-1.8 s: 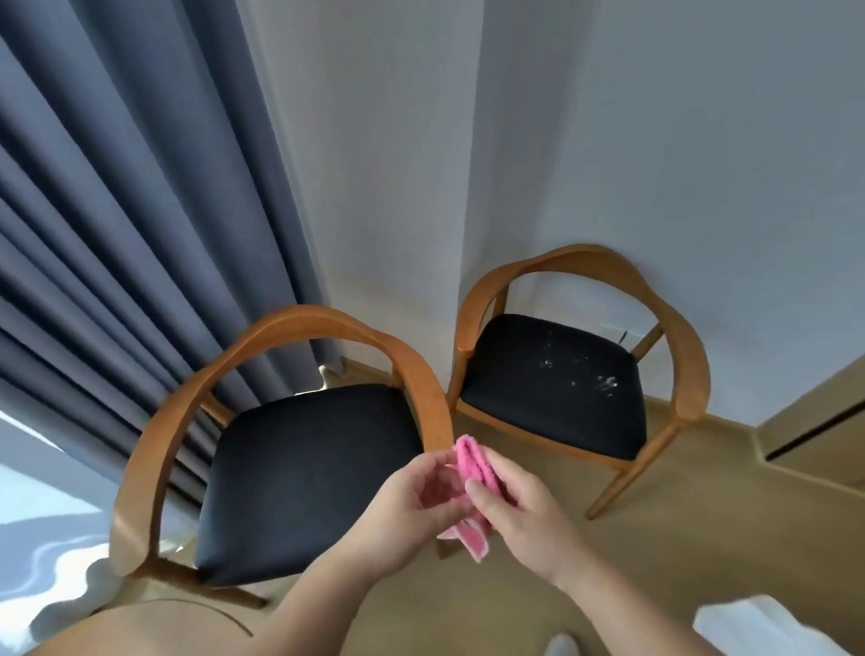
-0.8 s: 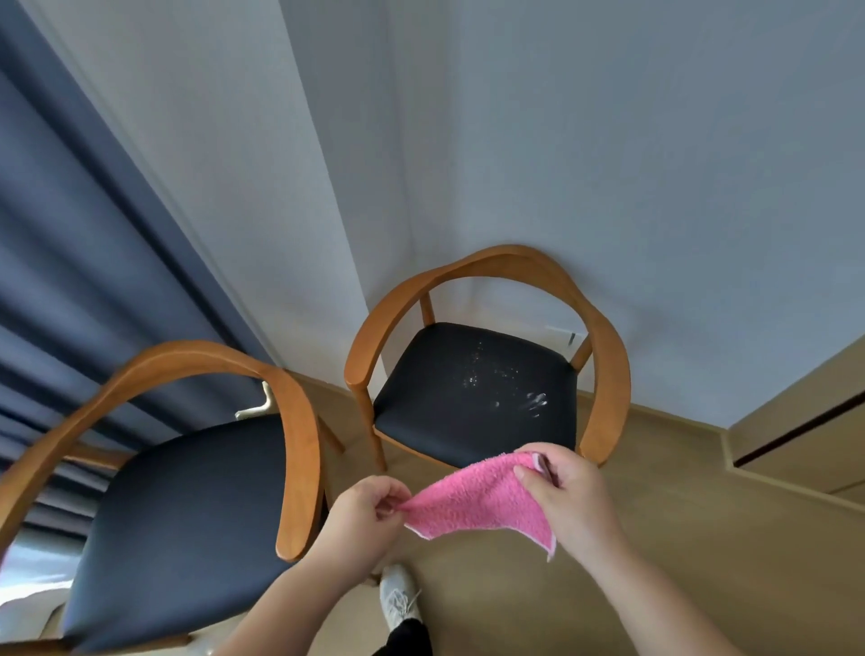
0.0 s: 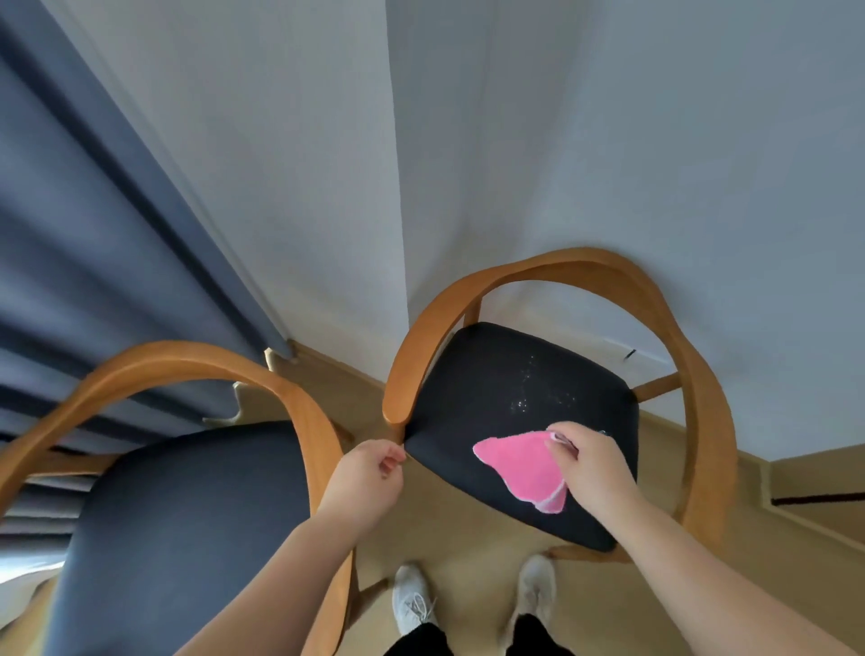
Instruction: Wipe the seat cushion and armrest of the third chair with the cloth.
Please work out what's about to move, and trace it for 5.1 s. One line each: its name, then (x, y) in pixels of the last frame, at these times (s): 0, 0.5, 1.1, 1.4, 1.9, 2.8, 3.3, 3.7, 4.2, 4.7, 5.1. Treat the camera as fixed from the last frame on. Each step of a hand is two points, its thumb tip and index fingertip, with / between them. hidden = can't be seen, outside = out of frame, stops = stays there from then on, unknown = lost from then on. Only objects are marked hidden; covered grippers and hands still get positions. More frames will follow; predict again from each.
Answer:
pink cleaning cloth: (526, 468) (490, 429) (456, 396) (457, 406) (447, 415) (452, 383) (478, 446) (476, 442) (463, 363) (508, 446) (503, 421)
left hand: (395, 463)/(409, 457) (412, 380)/(414, 362) (415, 376)/(416, 354) (415, 375)/(416, 355) (415, 375)/(417, 355) (415, 377)/(419, 356) (430, 365)/(434, 340) (444, 339)/(449, 319) (439, 342)/(447, 322) (446, 351)/(457, 328) (450, 354)/(443, 360)
right hand: (548, 447)/(539, 435) (506, 417)/(495, 423) (469, 413)/(459, 404) (444, 387)/(454, 366) (413, 417)/(421, 388) (428, 376)/(431, 363) (458, 447)/(460, 425) (456, 441)/(458, 416) (441, 354)/(444, 341) (489, 443)/(496, 424) (484, 413)/(492, 392)

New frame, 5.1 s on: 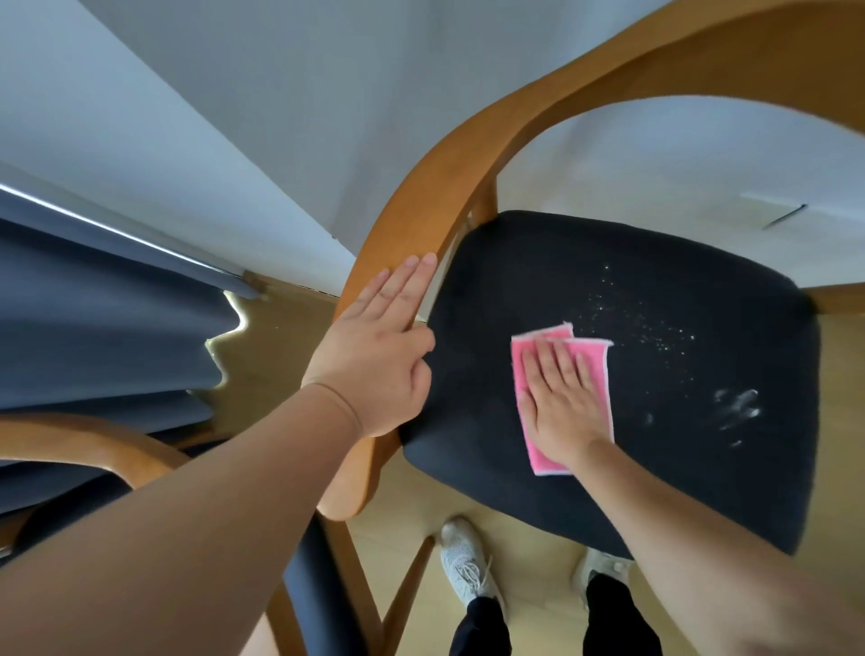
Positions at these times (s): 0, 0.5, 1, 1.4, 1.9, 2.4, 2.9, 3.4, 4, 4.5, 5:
pink cleaning cloth: (562, 399) (526, 282) (613, 418) (616, 417) (562, 261) (619, 279) (633, 458) (630, 466) (661, 335) (702, 324) (687, 500)
left hand: (433, 348)/(420, 365) (420, 348)/(433, 326) (424, 345)/(436, 322) (424, 345)/(436, 319) (416, 345)/(434, 312) (419, 342)/(433, 312) (435, 340)/(448, 292) (537, 427)/(543, 374) stops
right hand: (527, 389)/(537, 346) (487, 269)/(496, 232) (577, 400)/(597, 369) (581, 403)/(601, 364) (525, 235)/(549, 205) (584, 251)/(606, 220) (598, 432)/(627, 395) (595, 443)/(621, 408) (628, 313)/(643, 274) (669, 300)/(695, 266) (651, 473)/(681, 441)

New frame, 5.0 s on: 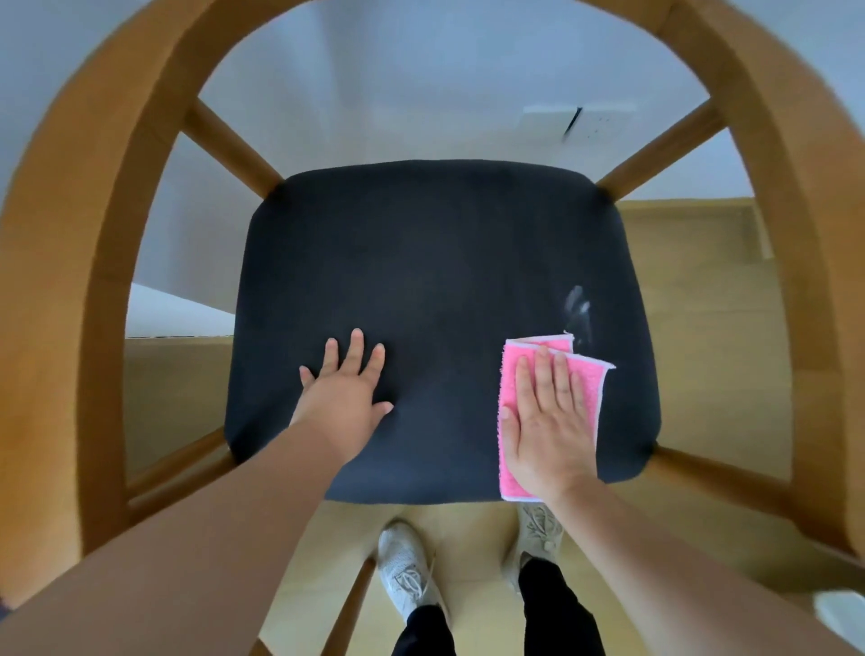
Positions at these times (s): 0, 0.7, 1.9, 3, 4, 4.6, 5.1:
pink cleaning cloth: (551, 417) (547, 378) (608, 401) (589, 254) (446, 473) hidden hidden
left hand: (386, 396)/(375, 340) (446, 408)/(439, 345) (446, 408)/(439, 348) (446, 407)/(439, 348) (301, 535)/(315, 486) unknown
right hand: (512, 403)/(532, 360) (509, 362)/(526, 317) (577, 373)/(610, 336) (564, 221)/(588, 188) (450, 455)/(436, 427) unknown

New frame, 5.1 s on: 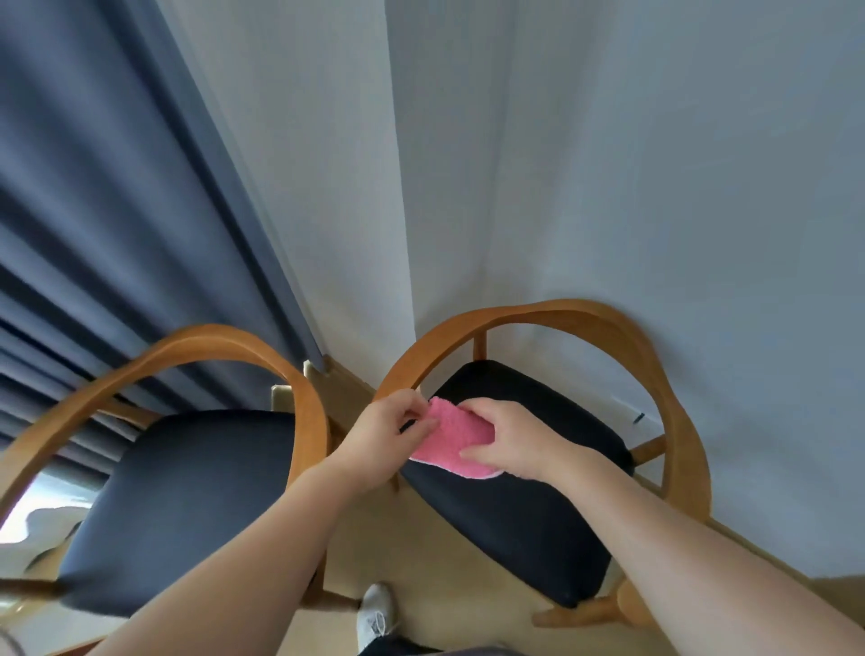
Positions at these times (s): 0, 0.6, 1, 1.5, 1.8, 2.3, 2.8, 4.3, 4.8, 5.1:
pink cleaning cloth: (453, 438) (384, 402) (379, 390) (383, 388) (378, 391) (391, 384) (426, 350) (495, 318) (518, 315) (541, 311)
left hand: (435, 418)/(437, 419) (358, 396)/(364, 364) (356, 389)/(363, 362) (370, 378)/(370, 372) (348, 381)/(358, 376) (361, 385)/(369, 385) (409, 361)/(409, 353) (436, 353)/(435, 344) stops
right hand: (454, 450)/(447, 408) (405, 398)/(405, 375) (402, 382)/(403, 376) (401, 391)/(392, 385) (382, 401)/(366, 383) (385, 389)/(384, 381) (423, 345)/(423, 339) (490, 316)/(496, 307) (518, 322)/(522, 305) (542, 318)/(544, 301)

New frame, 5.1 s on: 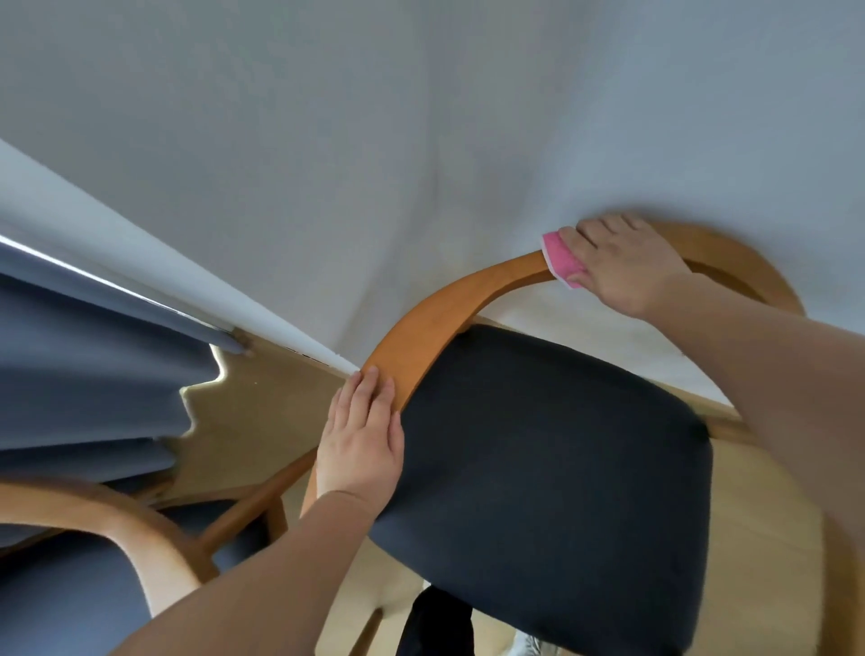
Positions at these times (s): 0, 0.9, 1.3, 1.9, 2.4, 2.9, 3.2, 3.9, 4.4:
pink cleaning cloth: (566, 256) (597, 251) (688, 253) (767, 298) (789, 364) (839, 446) (841, 464) (838, 458) outside
left hand: (392, 412)/(384, 384) (505, 335)/(524, 259) (506, 342)/(524, 261) (700, 262)/(699, 217) (692, 264)/(679, 224) (693, 265)/(683, 223) (695, 265)/(688, 220) (538, 556)/(546, 504) (539, 556)/(545, 502)
right hand: (572, 272)/(570, 232) (607, 273)/(604, 221) (671, 279)/(697, 216) (738, 316)/(785, 265) (774, 379)/(817, 348) (814, 458)/outside (826, 457)/outside (822, 460)/outside (826, 557)/outside

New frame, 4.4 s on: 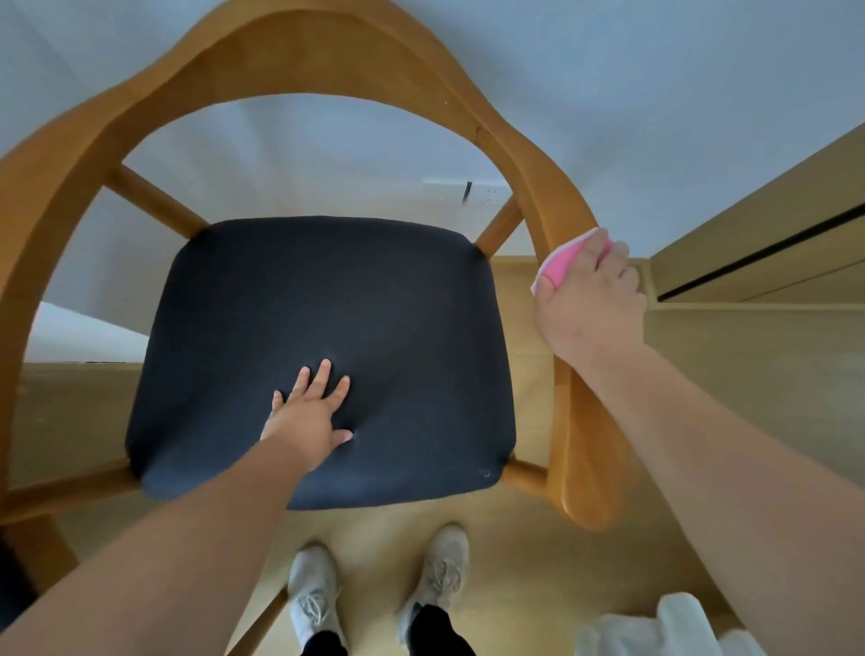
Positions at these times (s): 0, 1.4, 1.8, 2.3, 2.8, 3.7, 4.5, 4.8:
pink cleaning cloth: (572, 264) (569, 466) (465, 511) (472, 466) (380, 505) (240, 203) (249, 65) (374, 77)
left hand: (349, 427)/(343, 372) (321, 489)/(347, 429) (317, 495)/(346, 441) (291, 506)/(337, 449) (317, 509)/(337, 450) (14, 264)/outside (126, 237)/(18, 161) (146, 201)/(62, 114)
right hand: (545, 279)/(602, 231) (546, 472)/(613, 426) (477, 550)/(468, 493) (474, 507)/(473, 445) (410, 537)/(368, 487) (290, 220)/(206, 188) (279, 110)/(223, 84) (381, 116)/(335, 89)

